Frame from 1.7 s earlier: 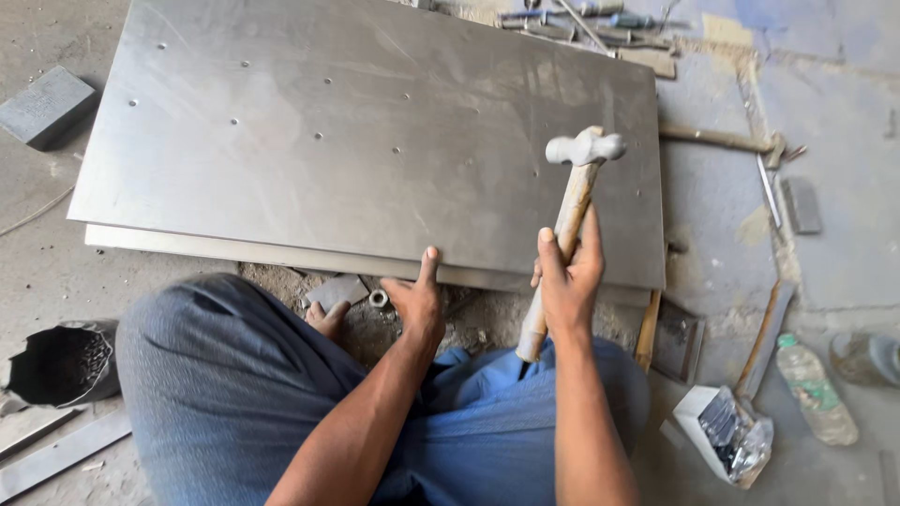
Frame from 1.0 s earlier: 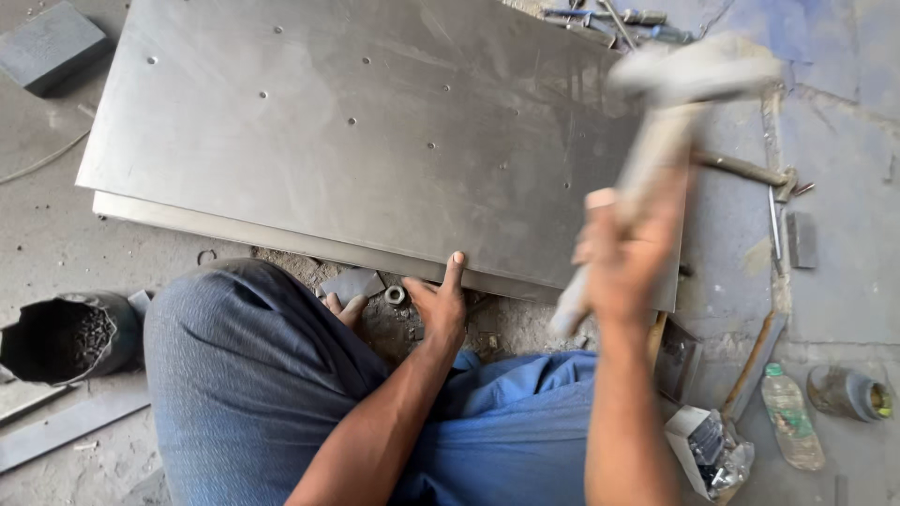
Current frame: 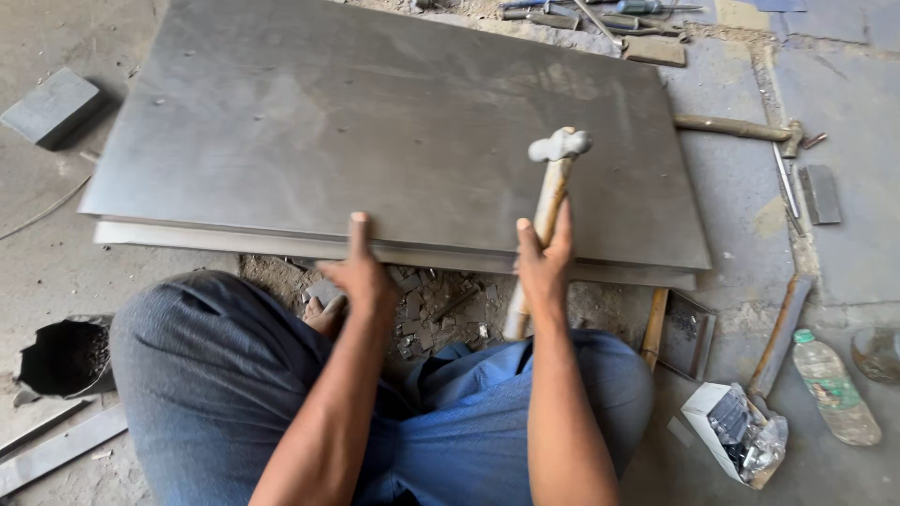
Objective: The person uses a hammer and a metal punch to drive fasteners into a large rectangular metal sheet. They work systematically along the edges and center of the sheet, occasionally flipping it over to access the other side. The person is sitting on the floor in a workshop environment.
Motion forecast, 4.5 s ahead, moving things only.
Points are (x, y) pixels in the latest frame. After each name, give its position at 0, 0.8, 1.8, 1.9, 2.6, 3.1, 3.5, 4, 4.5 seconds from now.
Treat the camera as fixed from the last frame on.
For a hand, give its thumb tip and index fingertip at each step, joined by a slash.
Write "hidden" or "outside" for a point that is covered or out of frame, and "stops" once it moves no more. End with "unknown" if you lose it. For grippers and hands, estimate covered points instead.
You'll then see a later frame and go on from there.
ball-peen hammer with pale wooden handle: (547, 214) (652, 159) (525, 217) (530, 219) (578, 210) (682, 167) (490, 153) (510, 200) (504, 189)
large rectangular metal sheet panel: (401, 143) (405, 153) (435, 130) (435, 130) (486, 129) (491, 137) (479, 133) (493, 137) (548, 134)
left hand: (363, 216)/(320, 261) (399, 247)/(366, 261) (369, 173)/(389, 134) (266, 69)/(237, 55) (251, 112)/(244, 90) (293, 118)/(287, 170) (284, 111)/(277, 163) (298, 107)/(281, 150) (357, 126)/(346, 163)
right hand: (524, 224)/(568, 192) (595, 162)/(686, 158) (507, 229)/(542, 205) (509, 227)/(545, 201) (550, 223)/(587, 202) (659, 179)/(752, 171) (488, 190)/(528, 136) (492, 220)/(520, 184) (491, 218)/(522, 180)

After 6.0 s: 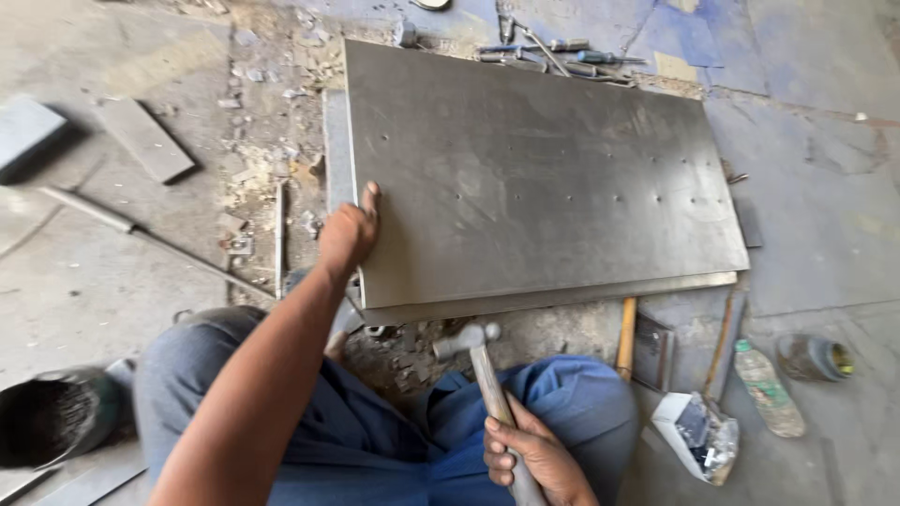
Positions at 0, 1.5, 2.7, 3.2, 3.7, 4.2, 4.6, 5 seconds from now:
ball-peen hammer with pale wooden handle: (496, 405) (435, 386) (462, 252) (402, 171) (402, 174) (457, 243) (487, 402) (465, 395)
large rectangular metal sheet panel: (537, 186) (487, 141) (501, 155) (499, 155) (500, 156) (502, 157) (515, 169) (543, 187)
left hand: (373, 199)/(354, 210) (345, 142)/(342, 188) (329, 170)/(333, 203) (328, 174)/(334, 208) (326, 175)/(332, 209) (337, 181)/(335, 206) (350, 179)/(335, 183) (376, 163)/(350, 179)
right hand: (492, 417)/(483, 385) (387, 228)/(412, 202) (447, 269)/(471, 207) (397, 177)/(412, 124) (379, 172)/(401, 117) (435, 240)/(454, 197) (479, 370)/(480, 351) (512, 325)/(530, 309)

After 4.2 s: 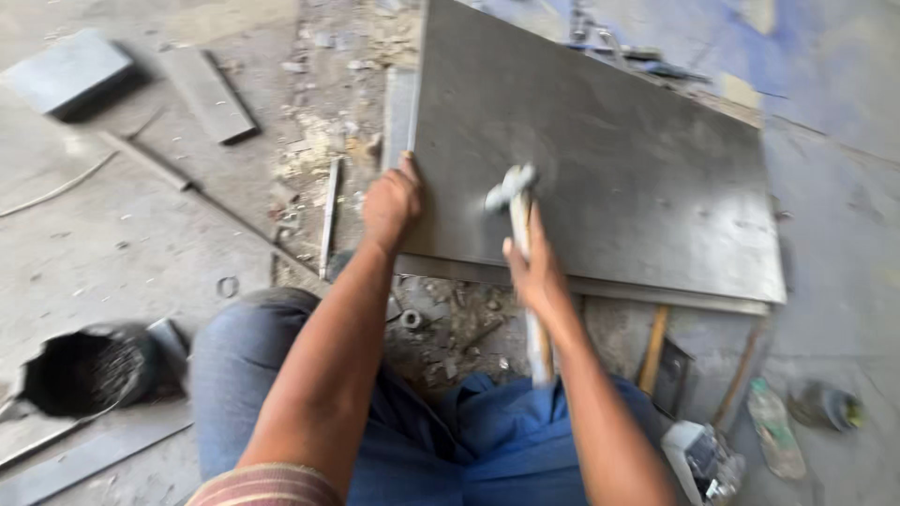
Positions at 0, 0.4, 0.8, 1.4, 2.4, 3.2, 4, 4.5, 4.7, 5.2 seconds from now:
ball-peen hammer with pale wooden handle: (525, 253) (524, 417) (501, 404) stops
large rectangular metal sheet panel: (588, 171) (591, 184) (623, 209) (656, 242) (646, 268) outside outside outside outside outside
left hand: (412, 169)/(403, 193) (422, 168)/(404, 169) (462, 160)/(428, 170) (488, 187)/(467, 227) (431, 245)/(419, 264) (475, 265)/(463, 280) outside outside outside (358, 227)/(377, 181)
right hand: (510, 249)/(536, 207) (532, 390)/(530, 368) (571, 348)/(589, 334) (678, 362)/(651, 358) (694, 360)/(674, 342) outside outside outside outside unknown

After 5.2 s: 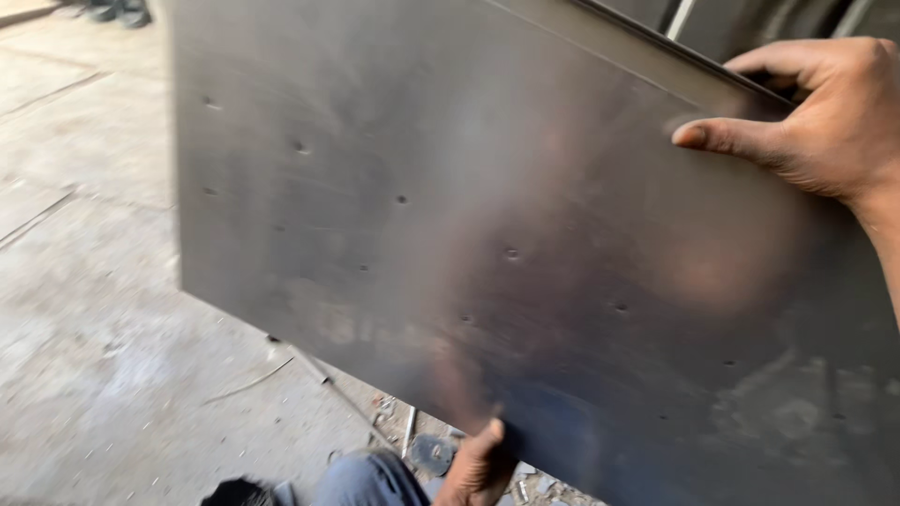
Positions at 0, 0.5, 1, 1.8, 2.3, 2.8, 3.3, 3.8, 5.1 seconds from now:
ball-peen hammer with pale wooden handle: outside outside outside outside outside outside (868, 505) (859, 464) outside
large rectangular metal sheet panel: (520, 246) (470, 261) (488, 364) (427, 336) (428, 340) (404, 349) (419, 370) (417, 372) (482, 375)
left hand: (500, 421)/(514, 397) (465, 414)/(476, 386) (491, 413)/(495, 417) (527, 433)/(525, 447) (527, 434)/(472, 434) outside/(639, 479) outside/(622, 478) outside/(623, 481) outside
right hand: (684, 136)/(719, 81) (609, 226)/(633, 176) (752, 489)/(798, 478) (662, 473)/(682, 457) outside/(673, 505) outside (785, 472)/(869, 476) (754, 424)/(837, 418) outside

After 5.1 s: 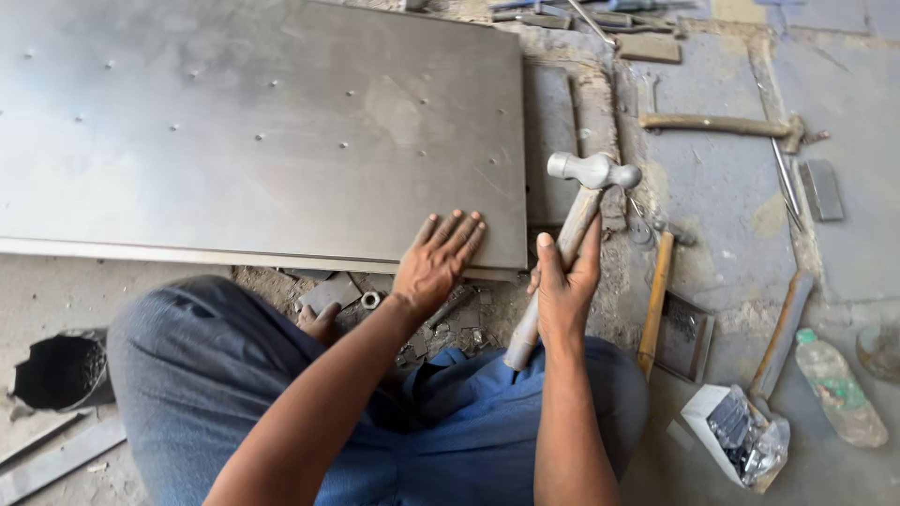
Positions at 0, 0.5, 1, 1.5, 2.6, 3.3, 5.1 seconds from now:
ball-peen hammer with pale wooden handle: (568, 246) (676, 200) (603, 110) (510, 235) (577, 240) (525, 134) hidden
large rectangular metal sheet panel: (232, 134) (219, 158) (218, 163) (205, 159) (305, 162) (280, 159) (413, 146)
left hand: (455, 256)/(485, 218) (454, 268)/(475, 229) (454, 268)/(470, 228) (456, 268)/(470, 225) (485, 271)/(507, 226) (475, 274)/(489, 231) (418, 247)/(379, 237)
right hand: (541, 236)/(594, 198) (719, 191)/(689, 196) (561, 130)/(641, 95) (491, 237)/(532, 194) (553, 240)/(611, 197) (514, 160)/(563, 102) unknown

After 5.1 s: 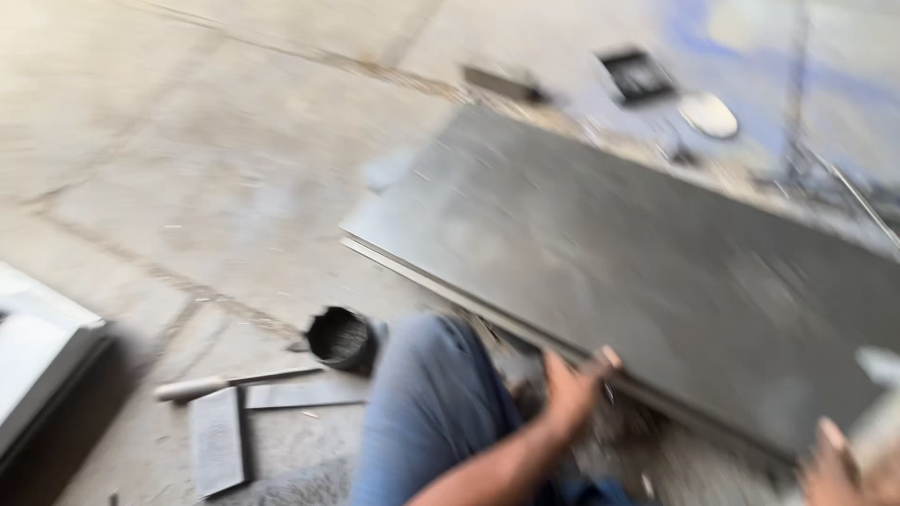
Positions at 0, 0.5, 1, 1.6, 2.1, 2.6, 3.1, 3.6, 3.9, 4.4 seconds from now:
ball-peen hammer with pale wooden handle: hidden (797, 405) (751, 318) (662, 319) (688, 492) (742, 498) outside (727, 307) outside outside
large rectangular metal sheet panel: (640, 274) (585, 265) (559, 258) (553, 261) (580, 259) (639, 276) (624, 287) (614, 277) (616, 271) (635, 280)
left hand: (610, 358)/(570, 333) (604, 376)/(554, 379) (594, 372)/(562, 387) (590, 374)/(559, 384) (551, 333)/(496, 344) (578, 327)/(512, 331) (583, 373)/(529, 379) (580, 365)/(528, 375) (580, 368)/(529, 377) (588, 359)/(537, 371)

